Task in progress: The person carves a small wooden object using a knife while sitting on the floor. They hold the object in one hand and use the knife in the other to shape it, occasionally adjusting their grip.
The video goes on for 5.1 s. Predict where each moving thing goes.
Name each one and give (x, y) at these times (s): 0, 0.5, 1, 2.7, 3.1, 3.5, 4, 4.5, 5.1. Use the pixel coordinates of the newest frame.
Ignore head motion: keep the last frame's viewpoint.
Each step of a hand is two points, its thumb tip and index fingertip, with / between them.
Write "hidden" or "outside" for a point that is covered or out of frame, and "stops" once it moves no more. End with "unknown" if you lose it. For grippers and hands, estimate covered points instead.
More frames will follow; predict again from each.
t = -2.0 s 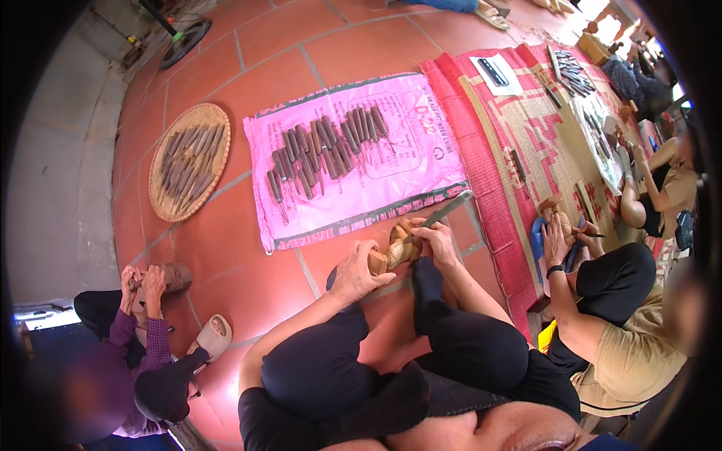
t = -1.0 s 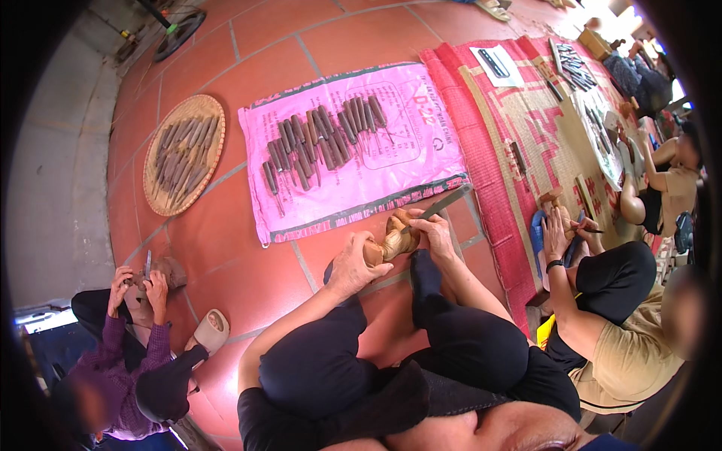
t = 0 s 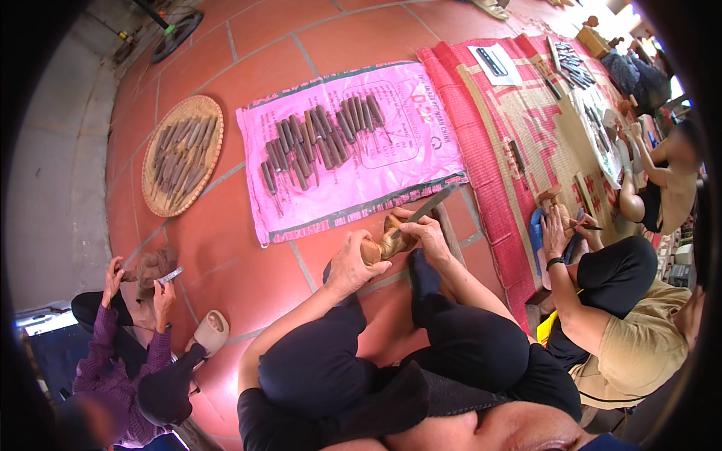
long metal carving knife: (422, 211) (437, 206) (423, 210) (422, 205) (420, 201) (429, 200) (421, 200) stops

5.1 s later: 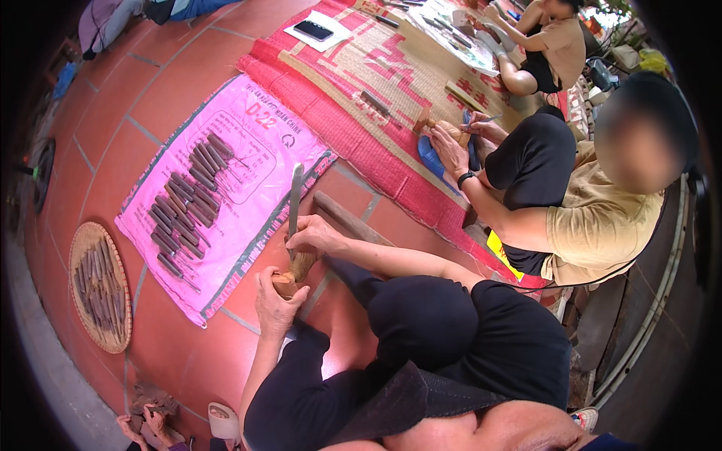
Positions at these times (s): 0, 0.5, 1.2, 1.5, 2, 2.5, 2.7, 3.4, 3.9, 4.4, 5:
long metal carving knife: (294, 206) (307, 196) (309, 199) (303, 204) (308, 196) (300, 212) (308, 201) (309, 202) (300, 212) (305, 201) (299, 210)
left hand: (307, 290)/(278, 271) (306, 290)/(278, 271) (300, 286)/(271, 271) (300, 286)/(270, 271) (300, 286)/(270, 270) (300, 284)/(270, 269) (297, 285)/(267, 270) stops
right hand: (292, 241)/(292, 238) (296, 234)/(294, 230) (293, 234)/(287, 226) (292, 236)/(285, 228) (292, 233)/(289, 229) (293, 240)/(286, 231) (293, 233)/(288, 225) (293, 234)/(287, 223) (290, 239)/(285, 228) (291, 232)/(285, 222) (289, 240)/(283, 231)

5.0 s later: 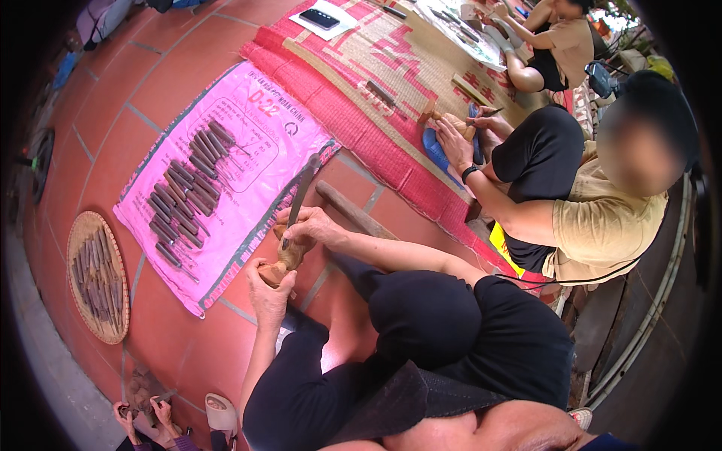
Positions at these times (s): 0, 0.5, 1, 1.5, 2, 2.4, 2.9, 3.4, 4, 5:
long metal carving knife: (299, 200) (306, 191) (301, 198) (298, 197) (306, 186) (303, 186) (294, 196) (296, 190) (300, 183) (300, 193)

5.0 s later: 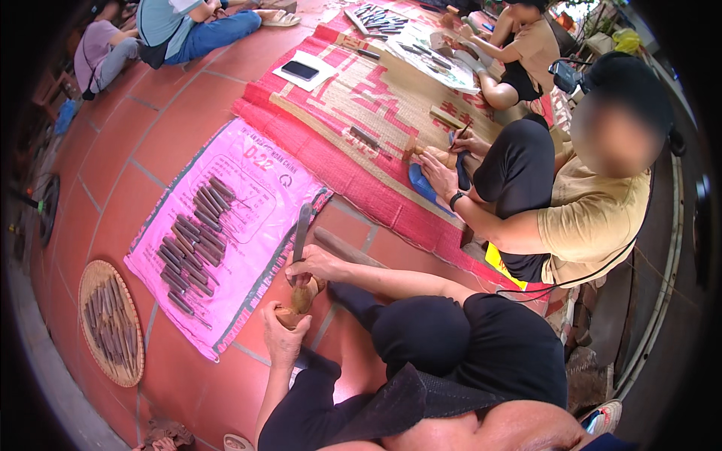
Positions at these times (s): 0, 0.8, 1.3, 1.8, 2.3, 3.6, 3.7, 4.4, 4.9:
long metal carving knife: (300, 240) (309, 241) (309, 243) (307, 237) (303, 246) (316, 235) (304, 249) (301, 248) (312, 237)
left hand: (310, 319)/(280, 304) (316, 322)/(286, 305) (320, 324)/(291, 304) (315, 325)/(287, 306) (308, 323)/(281, 305) (302, 316)/(275, 305) stops
right hand: (290, 272)/(291, 275) (303, 272)/(297, 268) (304, 276)/(298, 271) (297, 279)/(295, 274) (297, 281)/(293, 278) (301, 268)/(293, 260) (296, 277)/(287, 265) (292, 277)/(284, 266) (296, 269)/(289, 259)

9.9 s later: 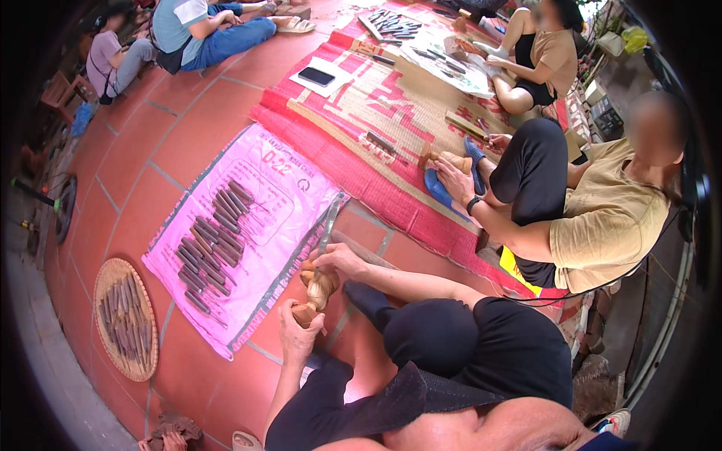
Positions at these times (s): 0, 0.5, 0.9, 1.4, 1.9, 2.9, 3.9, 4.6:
long metal carving knife: (327, 230) (312, 242) (311, 241) (314, 233) (309, 241) (314, 233) (319, 232) (324, 235)

